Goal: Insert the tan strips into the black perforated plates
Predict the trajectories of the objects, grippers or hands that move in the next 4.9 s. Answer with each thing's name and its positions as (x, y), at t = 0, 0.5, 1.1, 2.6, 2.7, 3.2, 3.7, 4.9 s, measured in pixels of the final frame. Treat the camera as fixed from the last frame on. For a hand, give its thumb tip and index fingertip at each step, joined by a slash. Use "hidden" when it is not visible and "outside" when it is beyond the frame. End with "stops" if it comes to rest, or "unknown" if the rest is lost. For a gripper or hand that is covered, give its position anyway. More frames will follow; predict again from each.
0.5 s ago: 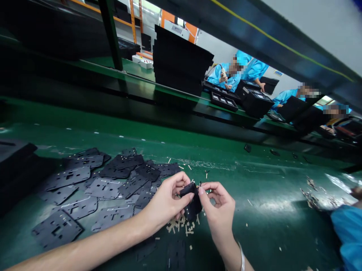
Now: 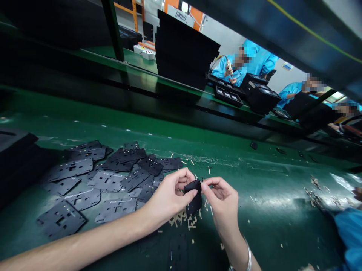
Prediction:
black perforated plate: (193, 196) (193, 197) (194, 197) (196, 186) (195, 185) (192, 183) (179, 146) (170, 132)
left hand: (198, 192)/(193, 186) (199, 193)/(194, 187) (199, 193)/(195, 187) (197, 195)/(201, 173) (195, 192)/(202, 172) (191, 188)/(203, 171) (176, 149)/(183, 138) (199, 199)/(209, 191)
right hand: (203, 185)/(203, 186) (203, 184)/(202, 186) (203, 184)/(204, 186) (204, 191)/(207, 194) (203, 191)/(206, 194) (200, 189)/(202, 190) (208, 177)/(207, 181) (212, 172)/(212, 176)

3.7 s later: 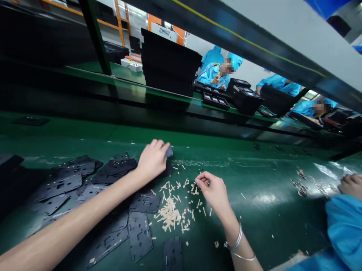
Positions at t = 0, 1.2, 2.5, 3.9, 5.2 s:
black perforated plate: (168, 152) (182, 143) stops
small tan strip: hidden hidden (176, 189) (184, 182) (185, 183)
left hand: (166, 156)/(172, 144) (189, 201)/(199, 192) (180, 174)/(178, 179) (186, 178)/(181, 184) (180, 187)/(181, 188)
right hand: (198, 179)/(197, 183) (200, 174)/(202, 178) (194, 181)/(192, 182) (189, 187)/(185, 185) (189, 185)/(189, 189)

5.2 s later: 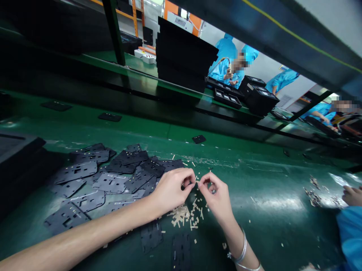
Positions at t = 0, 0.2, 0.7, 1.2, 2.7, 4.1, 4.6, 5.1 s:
black perforated plate: (110, 117) (110, 117) (110, 117) (110, 117) (110, 117) (149, 129) (154, 130) (182, 141)
left hand: (192, 184)/(193, 186) (198, 182)/(199, 185) (194, 181)/(197, 188) (198, 182)/(197, 190) (192, 185)/(185, 188) (152, 126)/(150, 126) (158, 126)/(153, 128) (183, 143)/(175, 141)
right hand: (200, 184)/(201, 187) (203, 179)/(205, 182) (202, 183)/(198, 181) (205, 179)/(203, 182) (198, 192)/(196, 189) (198, 186)/(196, 190) (198, 185)/(197, 189) (201, 181)/(201, 185)

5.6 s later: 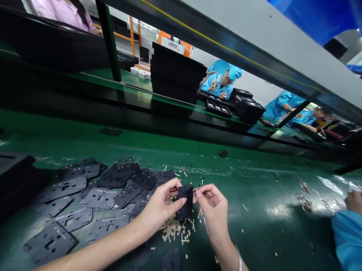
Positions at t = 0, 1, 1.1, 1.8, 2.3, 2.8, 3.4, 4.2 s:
black perforated plate: (184, 202) (181, 199) (181, 199) (179, 201) (180, 199) (181, 209) (178, 197) (178, 194)
left hand: (190, 200)/(181, 196) (186, 200)/(184, 199) (186, 201)/(184, 198) (187, 201)/(183, 198) (189, 199)/(181, 193) (191, 207)/(188, 196) (185, 206)/(191, 184) (183, 202)/(188, 183)
right hand: (196, 191)/(198, 195) (195, 193)/(196, 196) (195, 193)/(197, 196) (195, 193)/(197, 196) (199, 186)/(197, 186) (196, 199)/(199, 200) (192, 204)/(195, 205) (190, 196)/(193, 198)

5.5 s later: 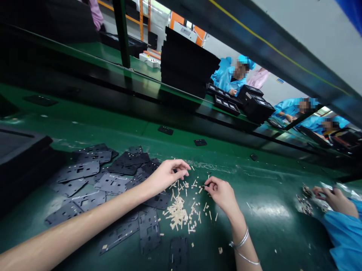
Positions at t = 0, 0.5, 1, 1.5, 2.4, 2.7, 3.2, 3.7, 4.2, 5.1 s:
small tan strip: hidden (204, 188) (195, 185) (197, 185) (196, 187) (194, 187) (197, 185) (194, 186) (196, 183) (195, 183)
left hand: (187, 172)/(190, 171) (188, 178)/(192, 177) (195, 183)/(192, 194) (198, 184)/(194, 191) (195, 190)/(196, 197) (191, 189)/(193, 194) (194, 187)/(195, 195) (191, 189)/(195, 195) (196, 183)/(196, 189) (193, 184)/(192, 192)
right hand: (208, 187)/(206, 187) (209, 188)/(208, 190) (198, 187)/(197, 190) (201, 185)/(200, 185) (201, 189)/(198, 189) (199, 190)/(195, 189) (206, 186)/(202, 185) (199, 191)/(194, 190) (213, 181)/(211, 181) (204, 186)/(201, 186)

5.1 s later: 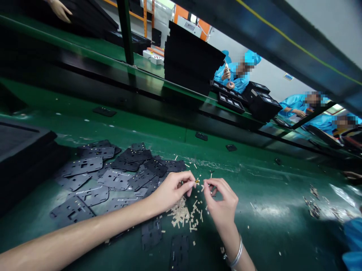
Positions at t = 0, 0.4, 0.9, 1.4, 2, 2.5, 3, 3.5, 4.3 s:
black perforated plate: (201, 136) (201, 136) (201, 136) (201, 136) (201, 136) (222, 139) (207, 154) (208, 196) (203, 194)
small tan strip: (197, 181) (193, 189) (193, 191) (193, 193) (205, 188) (209, 184) (213, 181) (206, 184) (205, 184)
left hand: (196, 183)/(194, 190) (193, 188)/(188, 191) (193, 190)/(188, 193) (192, 191)/(189, 194) (202, 170)/(199, 179) (220, 141)/(218, 139) (204, 165)/(197, 166) (203, 198)/(196, 192) (201, 198)/(196, 194)
right hand: (207, 185)/(204, 185) (201, 193)/(199, 193) (198, 197)/(194, 196) (197, 198)/(196, 195) (209, 191)/(208, 193) (215, 187)/(213, 188) (215, 180)/(214, 184) (207, 185)/(208, 189) (205, 187)/(207, 190)

